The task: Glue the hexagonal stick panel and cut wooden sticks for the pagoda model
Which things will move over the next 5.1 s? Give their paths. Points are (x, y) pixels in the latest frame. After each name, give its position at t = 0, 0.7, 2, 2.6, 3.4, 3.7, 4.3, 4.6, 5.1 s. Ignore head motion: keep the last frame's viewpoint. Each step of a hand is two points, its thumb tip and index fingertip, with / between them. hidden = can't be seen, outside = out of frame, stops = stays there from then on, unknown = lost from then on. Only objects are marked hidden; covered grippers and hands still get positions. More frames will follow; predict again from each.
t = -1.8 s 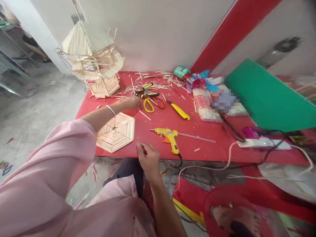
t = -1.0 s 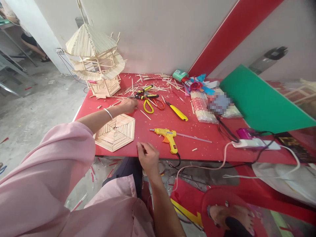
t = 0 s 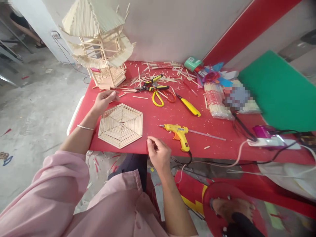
hexagonal wooden stick panel: (122, 124) (124, 126) (130, 124) stops
left hand: (117, 92)/(119, 95) (115, 89)/(124, 100) (119, 95)/(127, 105) (120, 93)/(130, 107) (121, 97)/(130, 106) (120, 98)/(128, 107) (120, 92)/(127, 103) (124, 101)/(125, 103) (124, 107)/(121, 107)
right hand: (150, 140)/(148, 139) (127, 148)/(146, 132) (147, 144)/(148, 138) (146, 144)/(145, 137) (144, 144)/(145, 135) stops

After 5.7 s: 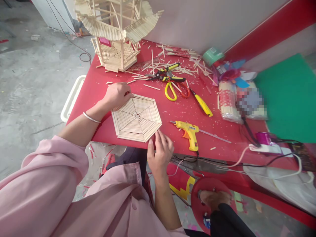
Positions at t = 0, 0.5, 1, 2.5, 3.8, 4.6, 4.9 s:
hexagonal wooden stick panel: (137, 116) (137, 116) (137, 116) (137, 117) (141, 123) (156, 129) (142, 127)
left hand: (131, 95)/(130, 97) (130, 95)/(128, 97) (123, 87)/(128, 85) (128, 96)/(129, 96) (134, 98)/(137, 94) (195, 102)/(191, 95) (180, 102)/(179, 98)
right hand: (151, 140)/(155, 129) (152, 140)/(155, 129) (155, 141)/(156, 131) (154, 141)/(153, 132) (160, 139)/(158, 135) (157, 152)/(154, 139) (139, 153)/(138, 144)

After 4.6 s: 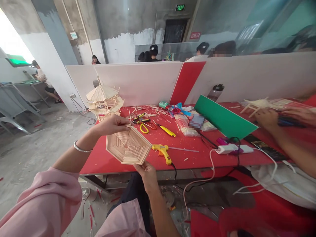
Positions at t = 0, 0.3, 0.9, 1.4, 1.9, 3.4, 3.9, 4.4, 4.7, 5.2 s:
hexagonal wooden stick panel: (127, 146) (121, 148) (119, 152) (124, 154) (124, 153) (123, 152) stops
left hand: (130, 129)/(134, 127) (130, 131)/(133, 130) (132, 139)/(135, 138) (136, 143)/(138, 143) (114, 131)/(116, 134) (113, 127)/(122, 133) (114, 127)/(122, 133) (119, 131)/(119, 136) stops
right hand: (134, 163)/(134, 159) (125, 169)/(126, 166) (117, 172)/(116, 171) (118, 170)/(113, 175) (143, 160)/(141, 159) (135, 166)/(138, 162) (135, 166)/(138, 162) stops

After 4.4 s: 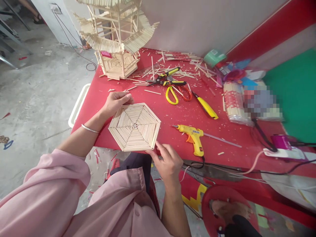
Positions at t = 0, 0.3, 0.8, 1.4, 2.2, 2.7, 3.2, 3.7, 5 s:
left hand: (134, 94)/(132, 101) (133, 93)/(132, 101) (132, 92)/(132, 102) (130, 88)/(135, 99) (130, 88)/(135, 99) (130, 88)/(134, 100) (130, 88)/(135, 100) (129, 88)/(135, 100) (132, 102)/(135, 99)
right hand: (151, 148)/(155, 142) (151, 148)/(155, 142) (154, 147)/(155, 143) (155, 147)/(155, 142) (155, 147)/(155, 142) (156, 147)/(155, 142) (155, 148)/(155, 142) (155, 147)/(155, 142) (95, 122)/(99, 106)

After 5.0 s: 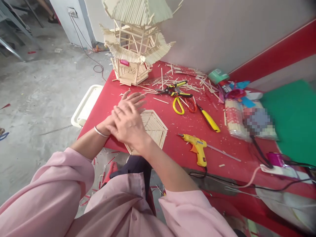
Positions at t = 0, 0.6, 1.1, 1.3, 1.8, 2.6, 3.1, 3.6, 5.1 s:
hexagonal wooden stick panel: (147, 131) (142, 130) (143, 127) (144, 126) (144, 126) (147, 115) (147, 109) (149, 103) (150, 124)
yellow hot glue gun: (197, 144) (197, 144) (197, 142) (202, 140) (204, 138) (186, 147) (173, 145) (148, 141) (155, 136)
left hand: (143, 108)/(145, 105) (141, 111)/(140, 111) (140, 108)/(138, 108) (140, 107)/(138, 107) (141, 108)/(138, 107) (141, 97)/(135, 97) (138, 94)/(133, 95) (136, 91)/(130, 94) (146, 104)/(142, 106)
right hand: (108, 123)/(112, 109) (179, 153)/(177, 149) (199, 152)/(203, 148) (202, 149)/(207, 146) (202, 150)/(205, 148) (181, 156)/(188, 151) (174, 154)/(179, 148) (149, 154)/(151, 145) (155, 148)/(160, 137)

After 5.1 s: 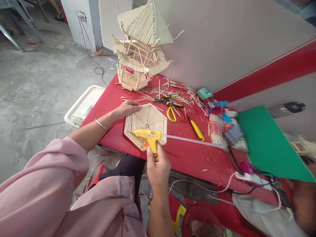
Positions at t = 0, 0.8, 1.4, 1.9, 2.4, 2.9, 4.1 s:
yellow hot glue gun: (150, 137) (134, 148) (147, 135) (147, 132) (159, 122) (156, 117) (155, 115)
left hand: (145, 108)/(142, 109) (144, 108)/(140, 109) (146, 110)/(140, 112) (142, 102)/(143, 111) (139, 94)/(145, 111) stops
right hand: (150, 148)/(155, 139) (143, 156)/(142, 146) (149, 144)/(152, 136) (147, 142)/(152, 134) (158, 130)/(162, 126) (156, 124)/(160, 121) (156, 121)/(160, 117)

